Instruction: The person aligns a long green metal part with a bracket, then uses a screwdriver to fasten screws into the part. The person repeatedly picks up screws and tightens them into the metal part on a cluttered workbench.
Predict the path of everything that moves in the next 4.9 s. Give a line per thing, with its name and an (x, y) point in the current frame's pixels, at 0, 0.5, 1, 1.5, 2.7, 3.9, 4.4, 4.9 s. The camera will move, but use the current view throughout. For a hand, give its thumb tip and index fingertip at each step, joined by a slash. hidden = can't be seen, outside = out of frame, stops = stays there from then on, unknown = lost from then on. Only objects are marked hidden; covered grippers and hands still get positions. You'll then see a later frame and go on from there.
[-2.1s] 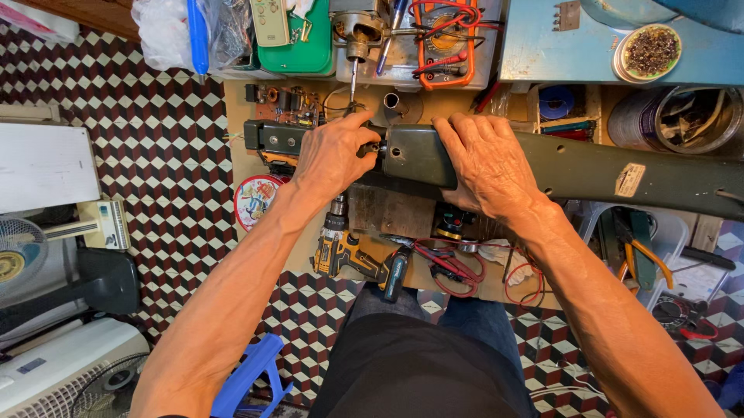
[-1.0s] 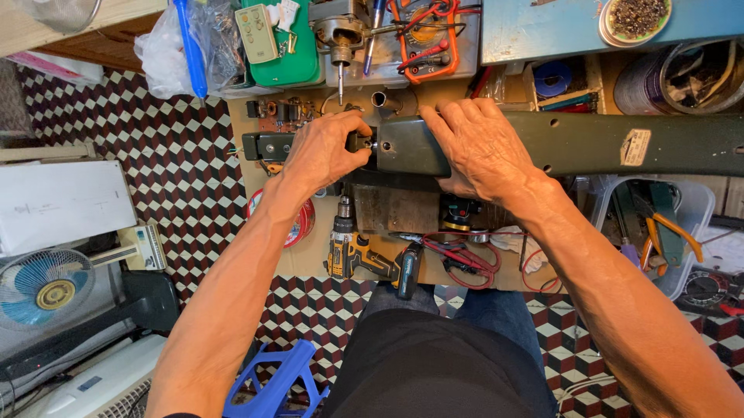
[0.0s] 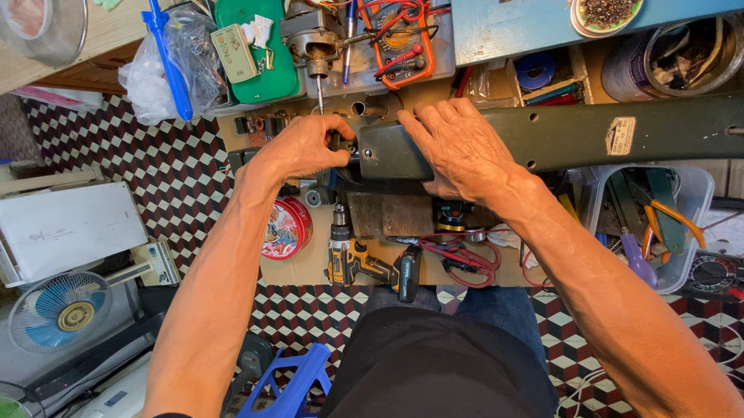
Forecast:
long dark green fan column with metal bracket: (532, 139) (531, 141) (529, 138) (529, 140) (499, 142) (488, 147) stops
dark green end cap collar: (337, 146) (337, 155) (331, 142) (331, 144) (332, 155) (339, 162) (336, 163) (330, 164)
left hand: (345, 159)/(348, 137) (346, 164)/(344, 142) (344, 181)/(333, 149) (339, 171)/(320, 145) (299, 191)/(323, 189) (320, 165)/(348, 150) stops
right hand: (434, 186)/(405, 113) (430, 185)/(403, 113) (429, 184)/(401, 112) (430, 187)/(401, 114) (412, 191)/(379, 113) (400, 195)/(366, 118) stops

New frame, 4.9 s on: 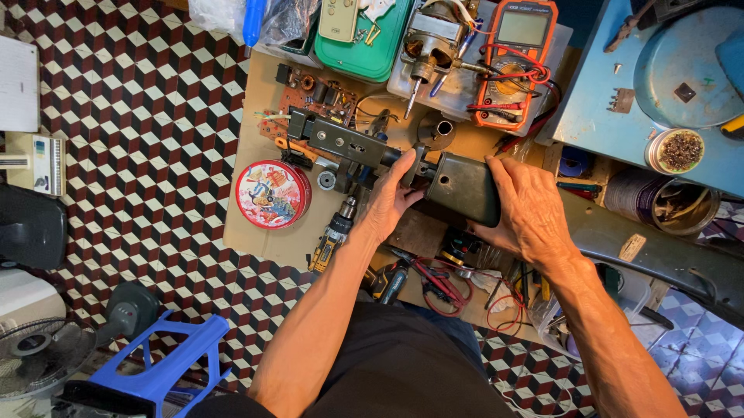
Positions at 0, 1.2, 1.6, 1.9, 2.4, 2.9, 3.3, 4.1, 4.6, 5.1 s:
long dark green fan column with metal bracket: (577, 225) (573, 231) (558, 228) (547, 217) (547, 216) (555, 207) (572, 215) (584, 217) (577, 215) (586, 217)
dark green end cap collar: (414, 165) (414, 175) (416, 168) (414, 167) (411, 168) (407, 163) (411, 168) (426, 165) (436, 172) (434, 175)
left hand: (404, 162)/(415, 154) (411, 163)/(417, 163) (411, 165)/(429, 156) (410, 163)/(433, 159) (406, 161)/(425, 153) (396, 149)/(419, 140) (397, 151)/(423, 157) (417, 178)/(417, 148) (424, 162)/(439, 179) (427, 163)/(446, 173)
right hand: (475, 227)/(491, 156) (478, 228)/(491, 161) (482, 228)/(500, 158) (490, 229)/(506, 157) (496, 231)/(511, 158) (483, 227)/(497, 157) (469, 225)/(488, 153) (478, 215)/(497, 147) (473, 214)/(492, 148) (475, 218)/(492, 152)

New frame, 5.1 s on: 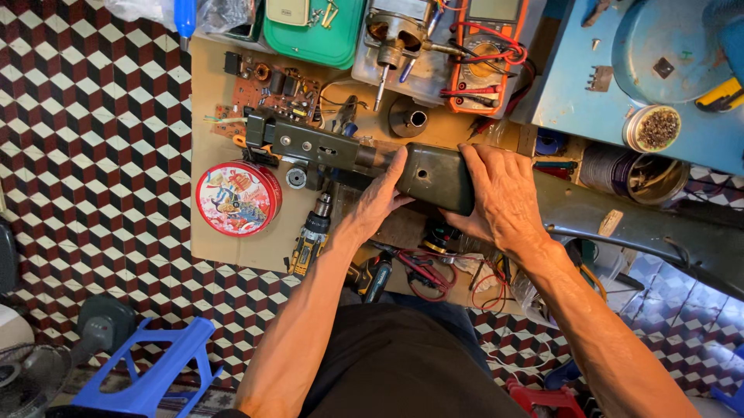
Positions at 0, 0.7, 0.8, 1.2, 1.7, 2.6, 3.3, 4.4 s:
long dark green fan column with metal bracket: (558, 207) (552, 209) (553, 209) (567, 223) (566, 226) (551, 230) (554, 221) (568, 209)
dark green end cap collar: (405, 168) (396, 171) (400, 170) (403, 173) (405, 176) (405, 183) (410, 171) (424, 164)
left hand: (397, 157)/(417, 161) (386, 160)/(405, 158) (395, 166)/(406, 163) (440, 198)/(428, 177) (441, 201)/(429, 180) (443, 205)/(426, 185) (448, 192)/(418, 166) (468, 182)/(435, 155)
right hand: (449, 211)/(463, 145) (445, 221)/(459, 146) (444, 222)/(460, 149) (448, 225)/(471, 152) (448, 226)/(468, 156) (452, 227)/(469, 157) (453, 218)/(471, 149) (544, 283)/(570, 253)

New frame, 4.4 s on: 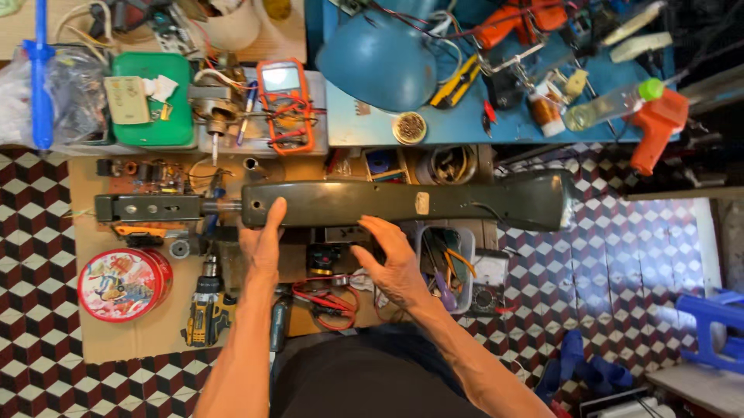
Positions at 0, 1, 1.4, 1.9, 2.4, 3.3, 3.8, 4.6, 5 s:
dark green end cap collar: (246, 206) (245, 211) (240, 212) (246, 213) (245, 213) (242, 215) (239, 216) stops
left hand: (280, 206)/(262, 200) (280, 212)/(260, 202) (278, 213)/(255, 208) (285, 213)/(244, 211) (285, 214)/(242, 213) (282, 213)/(245, 214) (275, 214)/(243, 218) (267, 216)/(243, 221) (266, 218)/(246, 221)
right hand: (357, 255)/(365, 225) (462, 201)/(451, 199) (459, 201)/(450, 199) (466, 203)/(456, 200) (461, 205)/(454, 200) (479, 206)/(485, 206) (422, 236)/(430, 186) (398, 227)/(381, 188) (395, 225)/(381, 187)

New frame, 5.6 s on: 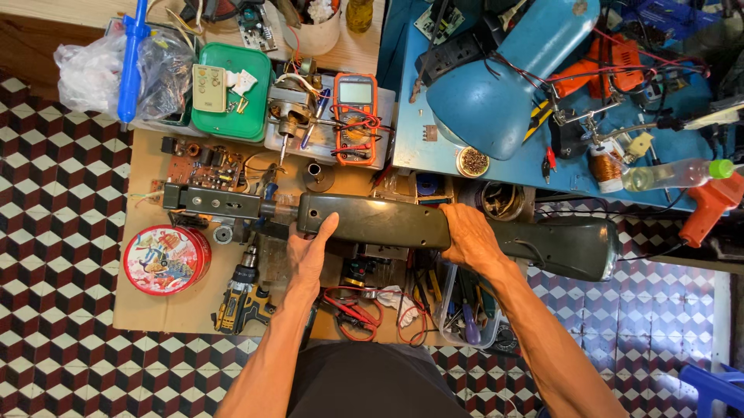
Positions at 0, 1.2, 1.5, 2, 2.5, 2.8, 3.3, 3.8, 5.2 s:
long dark green fan column with metal bracket: (424, 226) (422, 237) (425, 238) (422, 231) (419, 227) (428, 232) (435, 235) (438, 236) (436, 230)
dark green end cap collar: (302, 214) (303, 234) (305, 240) (309, 240) (303, 238) (306, 236) (313, 232) (317, 231) (321, 228)
left hand: (337, 219)/(322, 217) (332, 236)/(318, 230) (335, 241)/(322, 236) (334, 238)/(312, 235) (332, 237)/(315, 239) (336, 240)/(318, 237) (341, 239)/(328, 231) (346, 238)/(331, 225) (349, 235)/(334, 225)
right hand: (447, 249)/(442, 206) (446, 254)/(437, 214) (454, 254)/(440, 213) (447, 252)/(431, 209) (441, 245)/(429, 205) (443, 246)/(438, 208) (465, 249)/(453, 215) (465, 261)/(466, 210) (454, 268)/(452, 256)

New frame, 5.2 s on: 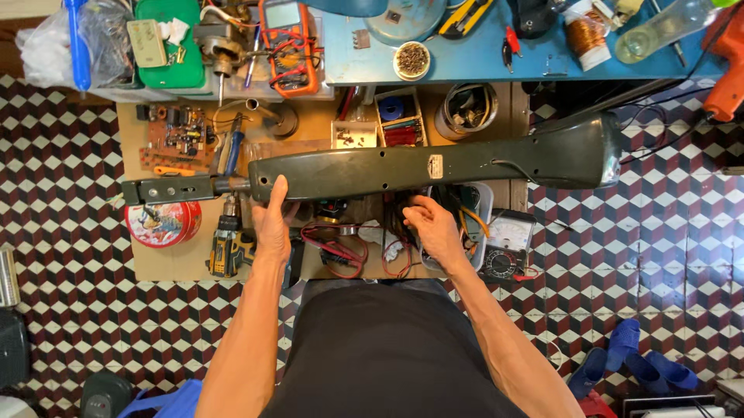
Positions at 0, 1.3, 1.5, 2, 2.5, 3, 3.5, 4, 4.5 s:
long dark green fan column with metal bracket: (385, 170) (377, 170) (372, 172) (356, 170) (347, 168) (353, 167) (371, 174) (378, 175) (380, 171)
dark green end cap collar: (252, 181) (244, 185) (244, 187) (239, 188) (234, 189) (237, 188) (245, 188) (246, 182) (249, 181)
small screw: hidden hidden hidden hidden hidden (341, 139) (393, 172) (379, 188) hidden
left hand: (281, 185)/(273, 176) (271, 187)/(261, 181) (268, 185)/(266, 183) (261, 186)/(254, 188) (256, 187)/(251, 187) (257, 186)/(253, 186) (271, 187)/(267, 183) (274, 183)/(270, 179) (277, 184)/(264, 178)
right hand: (406, 210)/(409, 197) (390, 134)/(391, 129) (359, 124)/(362, 123) (361, 131)/(361, 128) (357, 146)/(359, 148) (352, 140)/(352, 139) (397, 167)/(397, 160) (383, 188)/(386, 185) (377, 186)/(380, 184)

